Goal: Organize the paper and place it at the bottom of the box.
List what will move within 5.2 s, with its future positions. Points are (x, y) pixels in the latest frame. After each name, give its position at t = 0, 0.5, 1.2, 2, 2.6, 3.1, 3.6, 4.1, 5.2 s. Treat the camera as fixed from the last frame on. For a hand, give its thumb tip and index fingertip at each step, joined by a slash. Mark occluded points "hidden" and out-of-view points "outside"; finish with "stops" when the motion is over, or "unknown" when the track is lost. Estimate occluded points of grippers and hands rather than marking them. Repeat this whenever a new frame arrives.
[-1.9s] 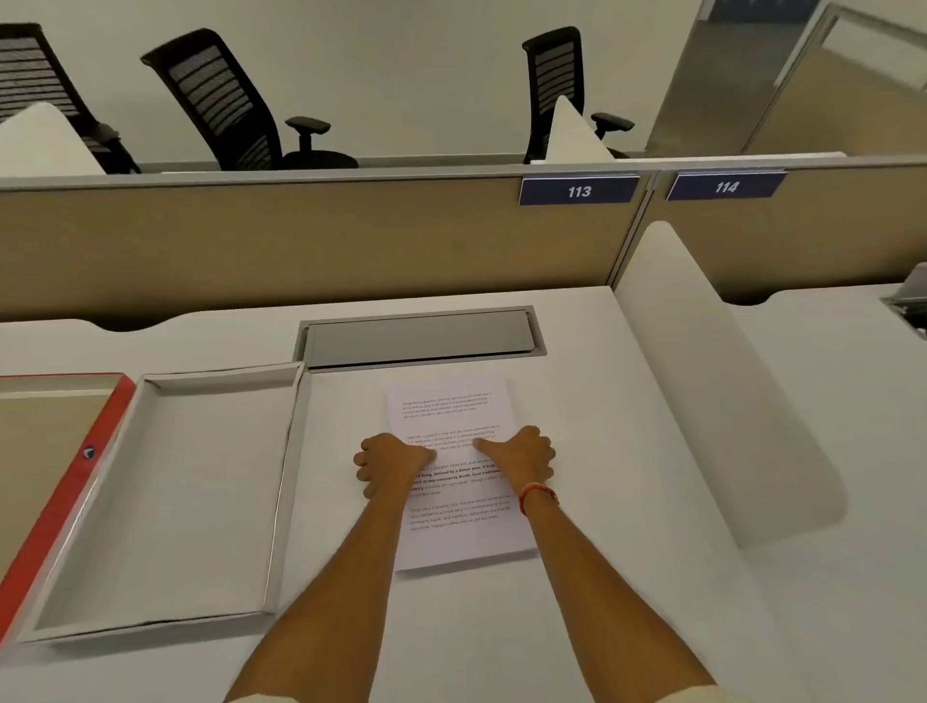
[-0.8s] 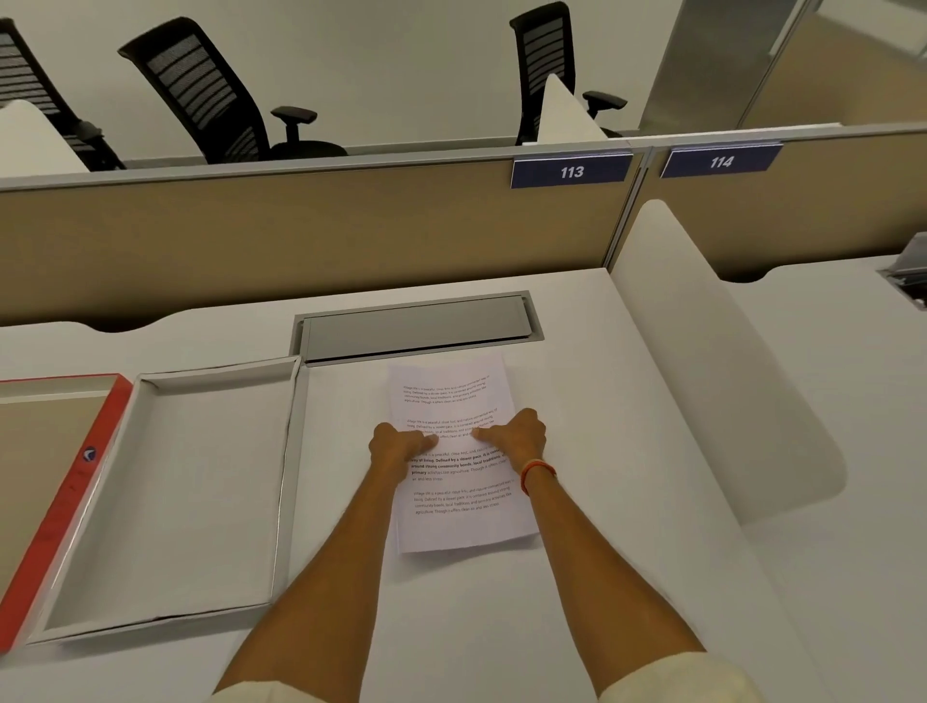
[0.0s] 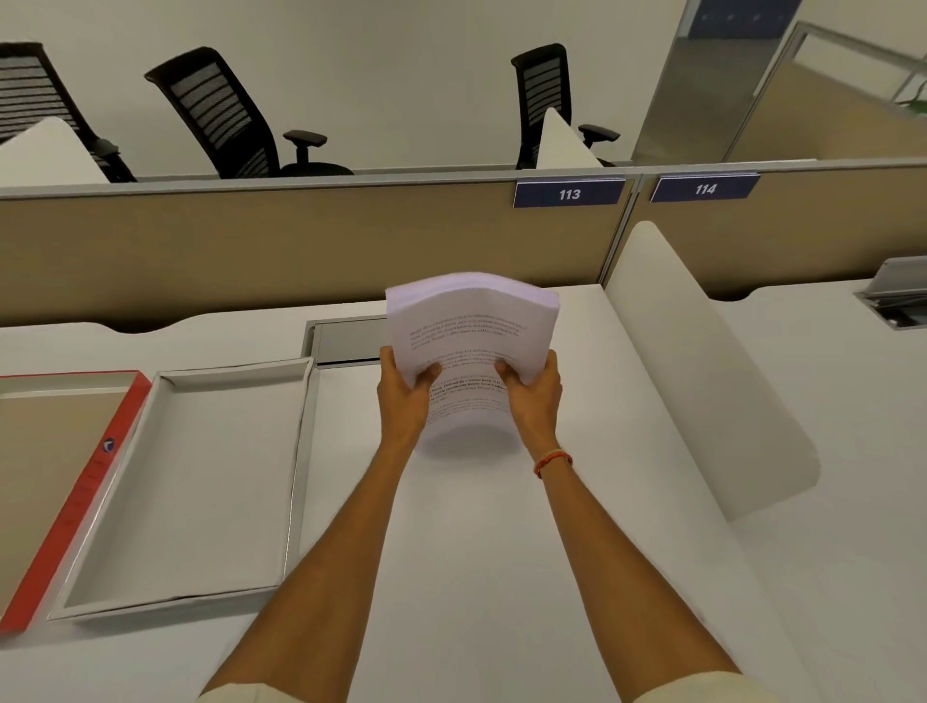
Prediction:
stack of printed white paper: (469, 370) (473, 386) (466, 377) (374, 400) (274, 425) (224, 447) (211, 461) stops
left hand: (438, 365)/(409, 343) (440, 395)/(408, 371) (417, 367)/(407, 359) (315, 370)/(312, 372) (209, 392)/(216, 393) (163, 415)/(171, 422) (151, 435)/(156, 438) (159, 443)/(165, 444) (165, 457)/(161, 454)
right hand: (499, 361)/(523, 350) (504, 384)/(530, 361) (509, 362)/(521, 355) (410, 370)/(428, 371) (306, 391)/(325, 388) (259, 415)/(280, 415) (245, 433)/(262, 435) (256, 443)/(265, 444) (261, 447)/(256, 448)

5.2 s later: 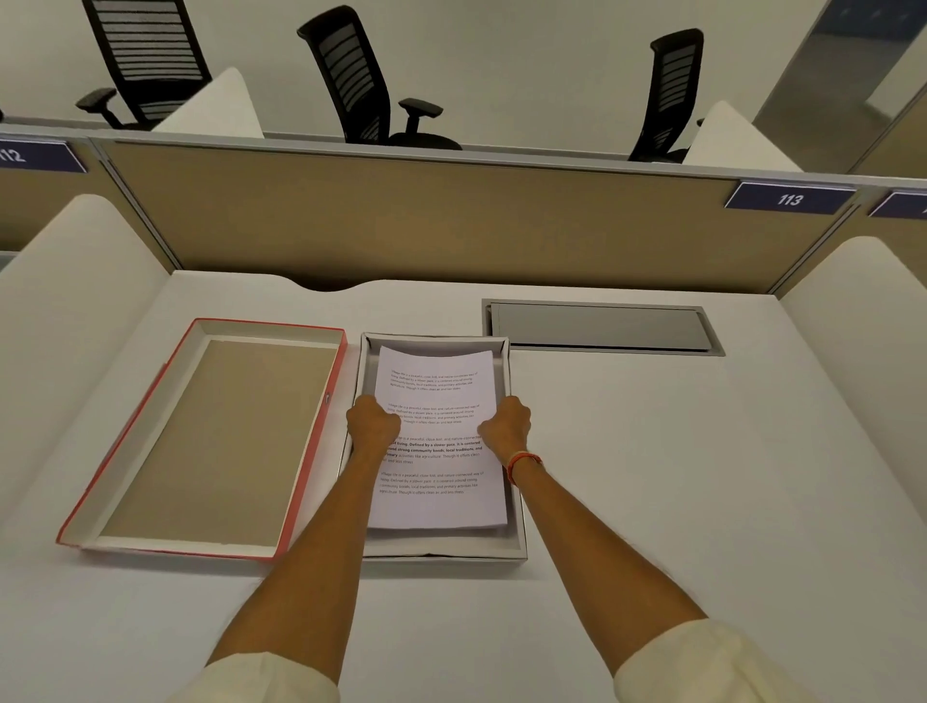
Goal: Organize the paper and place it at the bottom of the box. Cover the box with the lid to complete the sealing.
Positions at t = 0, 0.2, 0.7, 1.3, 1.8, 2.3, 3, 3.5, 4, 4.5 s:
red-edged cardboard box lid: (222, 435) (222, 435) (222, 435) (222, 435) (222, 435) (222, 435) (222, 435) (222, 435) (241, 438) (245, 439)
left hand: (393, 418)/(384, 415) (389, 420)/(382, 418) (389, 422)/(381, 417) (401, 436)/(390, 441) (404, 469)/(422, 471) (401, 467)/(421, 465) (396, 465)/(416, 470) (281, 396)/(263, 395) (160, 465)/(122, 444) (133, 476)/(110, 469)
right hand: (484, 422)/(489, 423) (483, 423)/(487, 424) (480, 431)/(486, 425) (454, 353)/(455, 340) (447, 339)/(443, 343) (445, 350)/(441, 352) (446, 349)/(440, 354) (400, 352)/(388, 344) (315, 445)/(332, 418) (279, 490)/(305, 457)

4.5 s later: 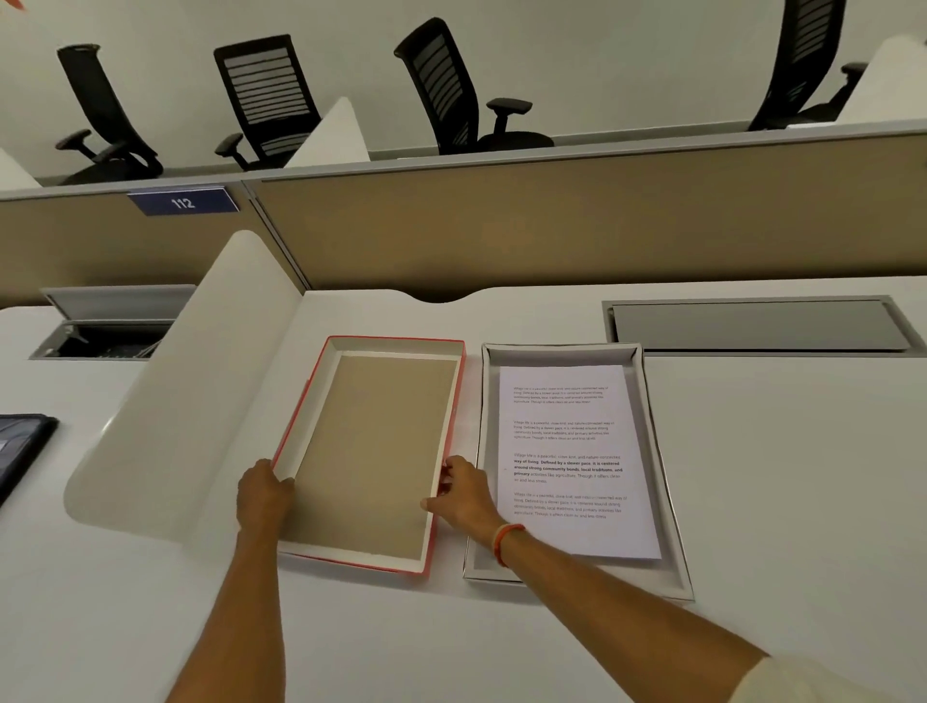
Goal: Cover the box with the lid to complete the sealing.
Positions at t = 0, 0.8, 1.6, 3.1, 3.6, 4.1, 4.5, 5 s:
red-edged cardboard box lid: (377, 449) (367, 435) (425, 431) (543, 413) (562, 445) (563, 451) stops
left hand: (291, 485)/(272, 477) (272, 437)/(270, 411) (426, 390)/(370, 354) (465, 401)/(461, 406) (489, 427)/(479, 430) (487, 427)/(476, 428) (487, 444)/(476, 445) (527, 439)/(494, 404)
right hand: (420, 505)/(439, 472) (443, 494)/(460, 484) (400, 346)/(402, 347) (647, 372)/(646, 391) (662, 421)/(665, 422) (661, 427)/(661, 427) (657, 435)/(660, 431) (620, 438)/(647, 397)

